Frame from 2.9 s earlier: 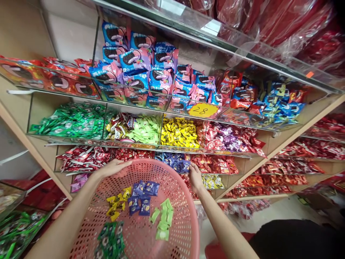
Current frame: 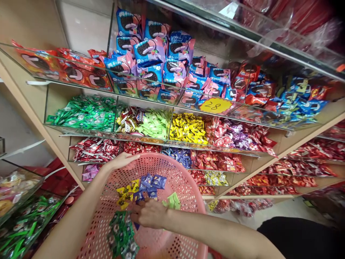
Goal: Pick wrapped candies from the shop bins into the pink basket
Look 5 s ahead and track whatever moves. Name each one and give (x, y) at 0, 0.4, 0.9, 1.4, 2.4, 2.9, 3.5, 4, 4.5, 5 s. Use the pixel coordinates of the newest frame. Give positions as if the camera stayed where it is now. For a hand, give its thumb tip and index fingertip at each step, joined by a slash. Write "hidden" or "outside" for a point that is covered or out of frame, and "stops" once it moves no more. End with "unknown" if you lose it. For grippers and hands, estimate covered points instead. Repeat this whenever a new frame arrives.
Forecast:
blue wrapped candy: hidden hidden hidden hidden hidden hidden (185, 161) (184, 165) (164, 175) (155, 177)
left hand: (139, 158)/(134, 164) (141, 157)/(134, 164) (142, 156)/(136, 164) (144, 157)/(137, 164) (147, 157)/(138, 165) (146, 158)/(138, 165) (148, 156)/(137, 162) (148, 157)/(138, 164) (145, 160)/(138, 165) (145, 159)/(135, 166)
right hand: (137, 217)/(135, 217) (144, 199)/(143, 198) (139, 207)/(140, 207) (138, 206)/(139, 205) (182, 165)/(180, 157) unknown

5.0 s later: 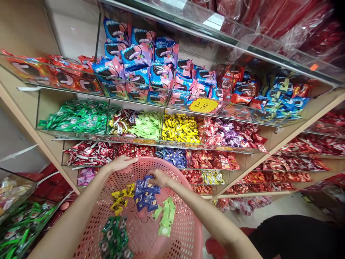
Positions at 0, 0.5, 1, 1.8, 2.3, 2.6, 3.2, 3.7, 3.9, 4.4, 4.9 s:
pink plastic basket: (140, 214) (140, 208) (139, 207) (138, 203) (137, 206) (136, 209) (139, 217) stops
blue wrapped candy: hidden hidden hidden (179, 159) (197, 172) (192, 178) (151, 169) (160, 194) (160, 197) (159, 196) hidden
left hand: (138, 160)/(129, 167) (138, 159)/(129, 167) (136, 159)/(128, 167) (134, 158)/(123, 163) (136, 158)/(127, 166) (134, 158)/(129, 167) stops
right hand: (149, 182)/(147, 179) (161, 156)/(159, 156) (174, 159)/(175, 156) (181, 157)/(181, 156) (200, 173)/(196, 171) (193, 179)/(190, 177) (151, 173)/(155, 177) (160, 195)/(161, 191) (160, 195)/(161, 192) (161, 188)/(160, 185) (151, 216)/(155, 206)

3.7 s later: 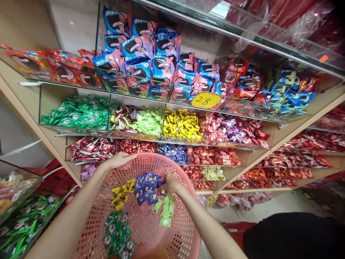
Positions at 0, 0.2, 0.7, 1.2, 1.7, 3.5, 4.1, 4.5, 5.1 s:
pink plastic basket: (140, 212) (141, 211) (140, 211) (140, 211) (141, 213) (135, 201) (136, 201) (138, 203) (139, 208)
blue wrapped candy: hidden hidden hidden hidden hidden hidden (187, 157) (176, 170) (158, 180)
left hand: (137, 157)/(128, 164) (137, 157)/(130, 165) (135, 157)/(128, 164) (136, 157)/(129, 164) (137, 157)/(131, 164) (127, 157)/(120, 165) (129, 156)/(126, 163) (131, 157)/(127, 163) (134, 158)/(127, 165)
right hand: (161, 190)/(163, 186) (161, 190)/(163, 187) (163, 183)/(162, 181) (153, 209)/(156, 200) (158, 218)/(158, 203) unknown

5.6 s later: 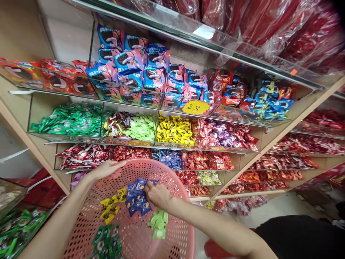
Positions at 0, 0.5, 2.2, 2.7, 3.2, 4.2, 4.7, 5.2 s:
pink plastic basket: (130, 216) (133, 206) (130, 202) (131, 202) (131, 203) (132, 205) (132, 211) (133, 217)
blue wrapped candy: hidden hidden hidden hidden hidden hidden (184, 163) (149, 181)
right hand: (149, 192)/(148, 191) (177, 160)/(176, 164) unknown

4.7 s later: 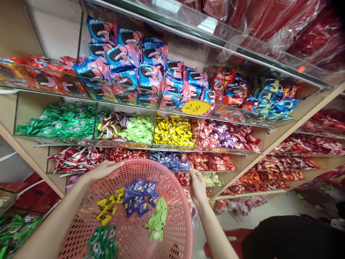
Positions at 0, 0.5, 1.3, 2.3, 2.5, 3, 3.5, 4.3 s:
pink plastic basket: (128, 218) (129, 225) (133, 226) (132, 219) (130, 218) (128, 216) (129, 217) (130, 222)
blue wrapped candy: (184, 166) (146, 186) (150, 187) hidden hidden hidden hidden hidden
blue wrapped candy: hidden hidden hidden hidden hidden hidden (175, 163) (148, 197)
right hand: (190, 169)/(190, 171) (146, 182)/(150, 185) (153, 192)/(155, 189) (167, 162)/(166, 166) (173, 157)/(173, 159) unknown

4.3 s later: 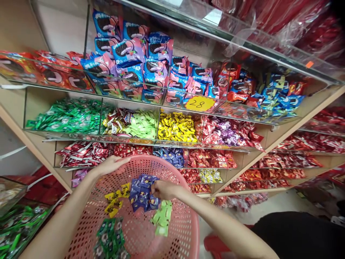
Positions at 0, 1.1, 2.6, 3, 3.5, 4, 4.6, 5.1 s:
blue wrapped candy: (151, 191) (146, 198) hidden hidden hidden hidden hidden hidden
blue wrapped candy: hidden hidden hidden (177, 156) (188, 162) (158, 168) (137, 176) (136, 179)
right hand: (157, 196)/(155, 199) (151, 202)/(149, 200) (174, 155)/(174, 156) (177, 153)/(177, 157) (191, 165)/(192, 167) (166, 172)/(168, 172) (142, 171)/(139, 175) (141, 171)/(140, 171)

